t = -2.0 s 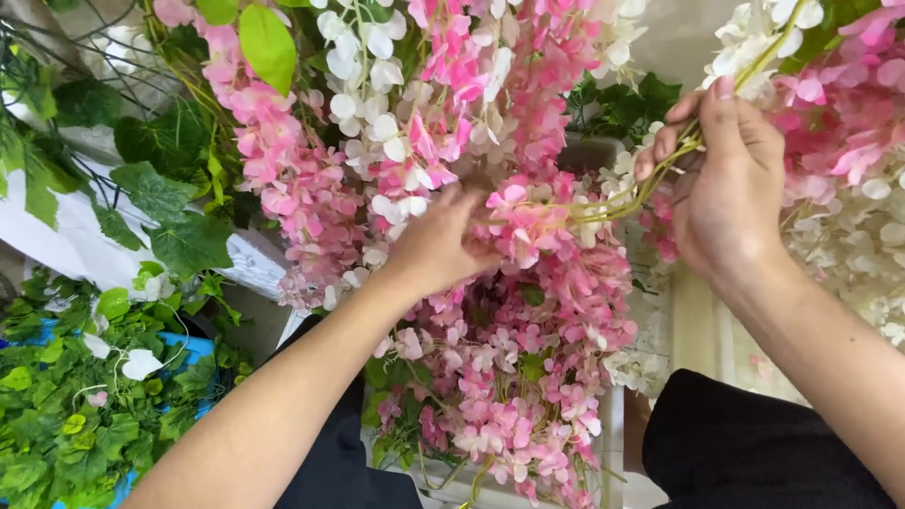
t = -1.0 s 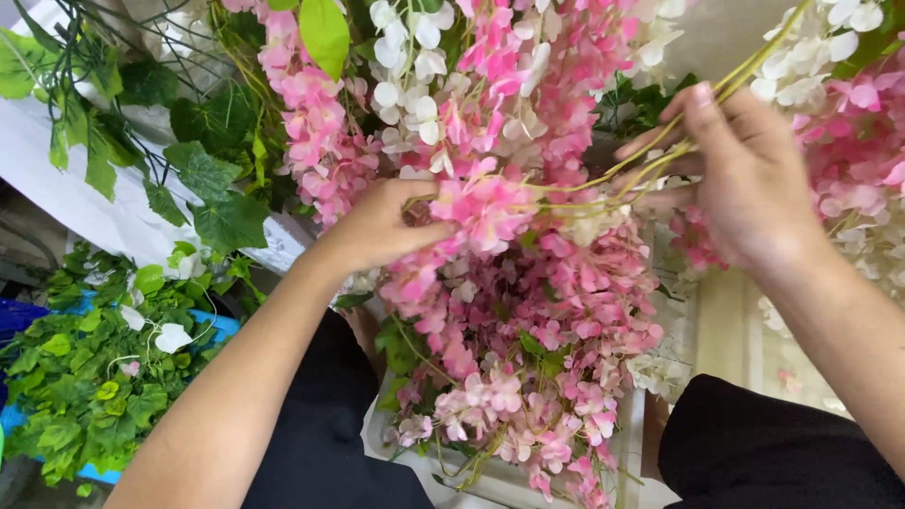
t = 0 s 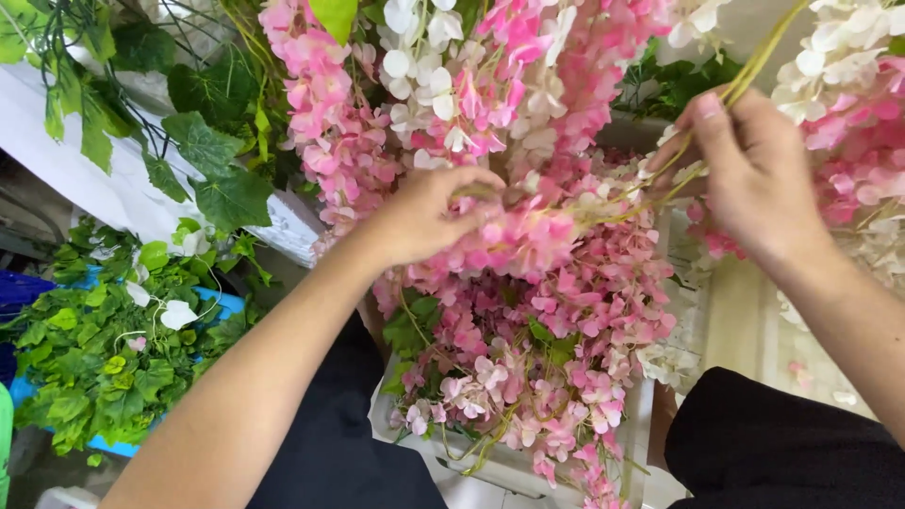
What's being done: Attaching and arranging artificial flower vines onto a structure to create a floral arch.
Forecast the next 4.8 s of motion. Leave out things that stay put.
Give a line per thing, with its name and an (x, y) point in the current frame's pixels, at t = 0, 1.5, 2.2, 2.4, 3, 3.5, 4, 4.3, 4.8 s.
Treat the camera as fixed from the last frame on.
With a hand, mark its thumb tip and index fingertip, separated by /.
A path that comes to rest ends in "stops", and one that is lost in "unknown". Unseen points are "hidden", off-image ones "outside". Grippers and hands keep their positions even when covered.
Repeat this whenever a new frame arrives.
bundle of green vine stems: (693, 139) (394, 139) (502, 219) (534, 244) (544, 213) (559, 169) (549, 151) (625, 146) (583, 182)
bright pink wisteria strand: (516, 238) (582, 269) (582, 269) (582, 269) (582, 269) (574, 255) (586, 240) (625, 249) (664, 252)
left hand: (491, 217)/(506, 199) (417, 158)/(433, 189) (507, 251)/(512, 250) (535, 281)/(532, 268) (547, 244)/(542, 236) (537, 205)/(578, 142) (542, 204)/(558, 178) (593, 250)/(587, 219) (585, 231)/(590, 224)
right hand: (702, 108)/(682, 130) (551, 222)/(541, 211) (609, 215)/(613, 208) (617, 195)/(618, 193) (590, 214)/(580, 195) (575, 224)/(563, 200) (643, 190)/(612, 187) (641, 188)/(612, 166) (676, 195)/(660, 164)

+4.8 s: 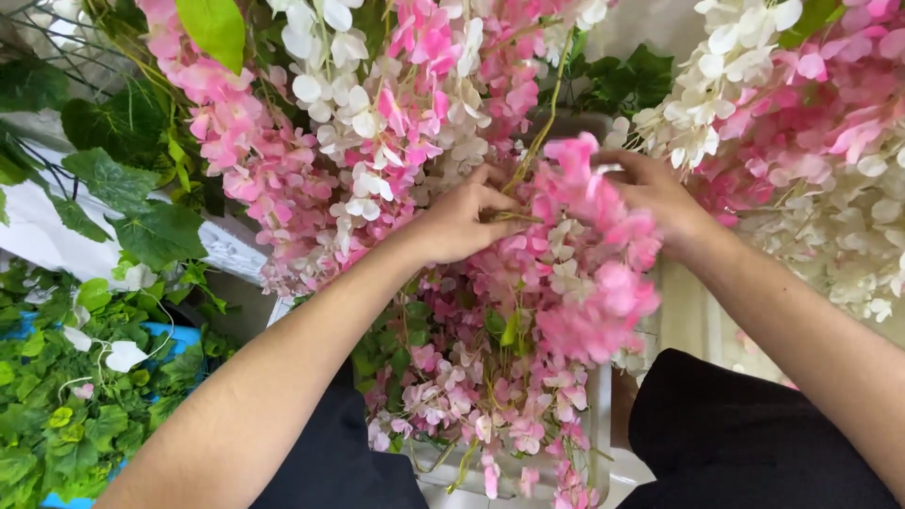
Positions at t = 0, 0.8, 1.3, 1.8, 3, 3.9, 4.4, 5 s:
bundle of green vine stems: (512, 187) (509, 157) (498, 176) (483, 312) (585, 285) (608, 294) (566, 319) (680, 264)
bright pink wisteria strand: (597, 247) (499, 243) (495, 231) (436, 246) stops
left hand: (519, 235)/(524, 227) (458, 239)/(489, 216) (466, 228)/(508, 174) (438, 118)/(457, 118) (564, 227)/(570, 224) (594, 301)/(575, 270) (528, 342)/(543, 315) (576, 308)/(554, 281)
right hand: (602, 192)/(586, 161) (538, 309)/(544, 280) (485, 358)/(470, 340) (502, 378)/(484, 370) (692, 352)/(654, 324) (638, 311)/(623, 323) (586, 381)/(590, 358) (687, 329)/(718, 343)

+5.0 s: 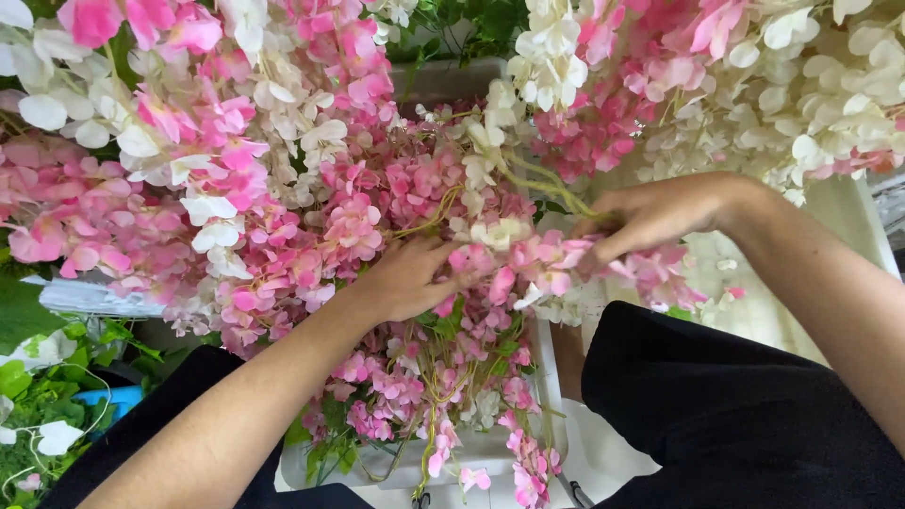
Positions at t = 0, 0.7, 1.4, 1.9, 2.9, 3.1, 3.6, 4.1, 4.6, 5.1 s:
bundle of green vine stems: (573, 202) (639, 165) (621, 218) (638, 223) (642, 202) (647, 193) (650, 180) (602, 146) (536, 84) (552, 48)
pale pink flower sprig: hidden hidden (565, 269) (567, 269) (612, 251) (617, 248) (588, 233) (435, 243) (406, 191) (418, 180)
left hand: (479, 274)/(464, 248) (434, 321)/(444, 272) (567, 327)/(580, 288) (573, 303)/(571, 291) (631, 256)/(607, 262) (627, 242)/(607, 234) (614, 290)/(600, 267) (505, 252)/(493, 223) (450, 178)/(442, 154) (459, 169)/(458, 143)
right hand: (592, 270)/(625, 277) (638, 235)/(692, 228) (646, 249)/(679, 250) (655, 246)/(689, 256) (656, 216)/(682, 235) (652, 202)/(686, 225) (652, 189)/(653, 190) (642, 140)/(607, 165) (598, 119)/(566, 143) (555, 106)/(539, 99)

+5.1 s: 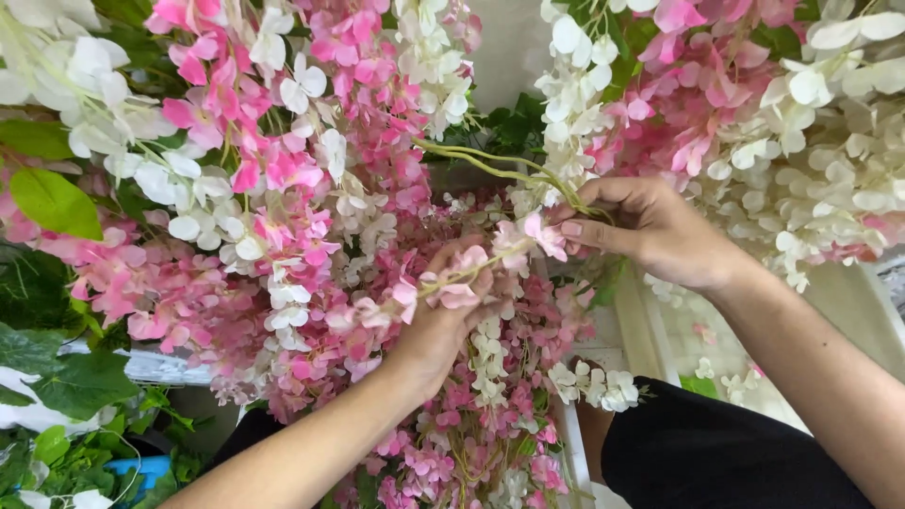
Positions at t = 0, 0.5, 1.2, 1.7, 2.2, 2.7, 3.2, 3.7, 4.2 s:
bundle of green vine stems: (559, 191) (531, 217) (482, 233) (496, 217) (501, 208) (488, 211) (476, 214) (474, 213) (472, 207)
pale pink flower sprig: (452, 280) (516, 266) (480, 262) (480, 267) (474, 259) (467, 256) (466, 258) (468, 264) (465, 257)
left hand: (488, 275)/(486, 250) (525, 287)/(515, 245) (477, 265)/(488, 250) (487, 273)/(496, 260) (477, 253)/(481, 251) (469, 253)/(477, 250) (466, 257)/(473, 257) (463, 260)/(476, 255) (461, 246)/(471, 246)
right hand: (564, 232)/(551, 225) (550, 259)/(541, 262) (525, 239)/(496, 245) (517, 258)/(499, 229) (514, 259)/(502, 224) (507, 242)/(489, 230) (505, 246)/(494, 234) (495, 248)/(491, 247) (493, 248)/(489, 245)

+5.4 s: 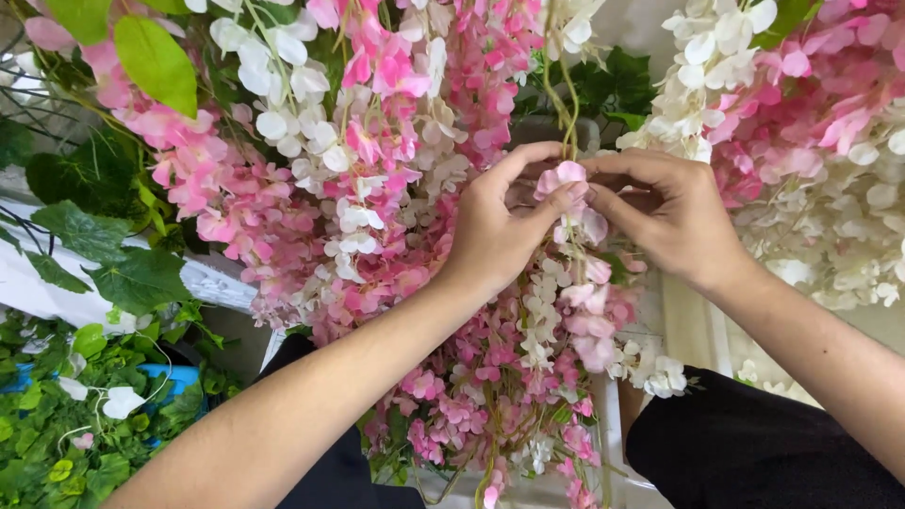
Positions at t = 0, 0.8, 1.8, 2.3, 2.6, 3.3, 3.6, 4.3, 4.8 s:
bundle of green vine stems: (570, 139) (575, 152) (584, 190) (582, 204) (576, 220) (576, 263) (575, 263) (560, 276) (582, 287)
pale pink flower sprig: (580, 262) (568, 264) (674, 316) (655, 316) (649, 330) (674, 334) (655, 334) (668, 348) (680, 348)
left hand: (573, 184)/(556, 145) (571, 192)/(568, 160) (484, 280)/(505, 238) (508, 298)/(518, 276) (512, 336)/(513, 333) (497, 422)/(491, 399) (468, 379)/(463, 369) (520, 409)/(506, 440) (508, 381)/(556, 379)
right hand: (591, 191)/(581, 170) (590, 192)/(584, 166) (608, 238)/(609, 212) (599, 251)/(597, 220) (587, 270)/(589, 227) (602, 303)/(579, 264) (599, 304)/(578, 260) (579, 315)/(559, 263) (599, 328)/(587, 274)

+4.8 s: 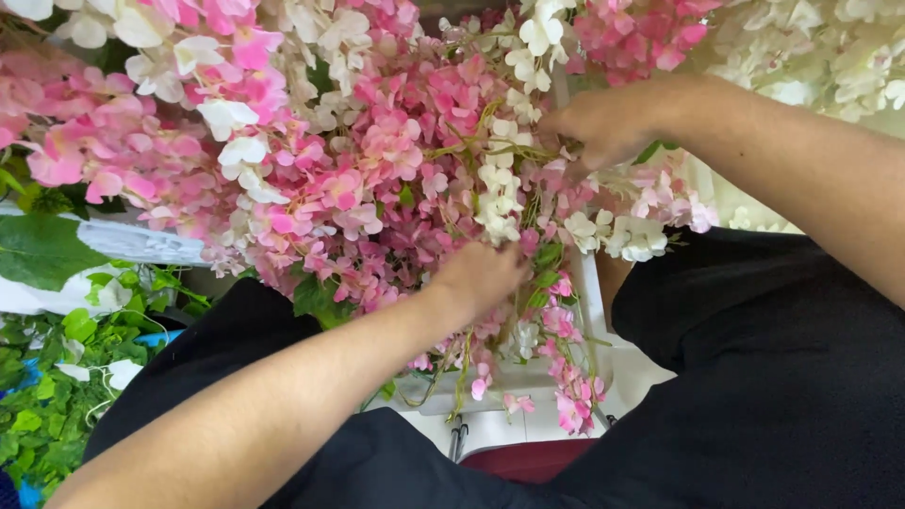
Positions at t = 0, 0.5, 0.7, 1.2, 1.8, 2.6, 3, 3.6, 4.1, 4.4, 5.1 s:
bundle of green vine stems: (537, 150) (548, 155) (548, 155) (549, 152) (557, 143) (550, 151) (542, 143) (535, 157) (536, 135) (583, 69) outside
pale pink flower sprig: (653, 195) (651, 189) (651, 192) (651, 191) (655, 184) (649, 191) (636, 191) (627, 198) (617, 194) (634, 163) (691, 87)
pink flower sprig with long green stem: (573, 389) (537, 396) (530, 387) (530, 345) (572, 310) (522, 385) (513, 362) stops
left hand: (476, 272)/(528, 260) (511, 377)/(501, 370) (502, 345)/(496, 349) (507, 329)/(536, 287) (533, 310)/(559, 264) (513, 396)/(546, 361) (423, 196)/(428, 155) (430, 278)/(441, 260) (446, 296)/(447, 292) (475, 270)/(468, 266) (538, 271)/(550, 234)
right hand: (560, 192)/(543, 135) (570, 190)/(544, 136) (573, 186)/(542, 133) (574, 188)/(542, 127) (580, 173)/(572, 144) (577, 183)/(565, 152) (572, 177)/(553, 142) (558, 192)/(541, 161) (553, 168)/(542, 144) (574, 110)/(543, 70) (659, 26)/(665, 11)

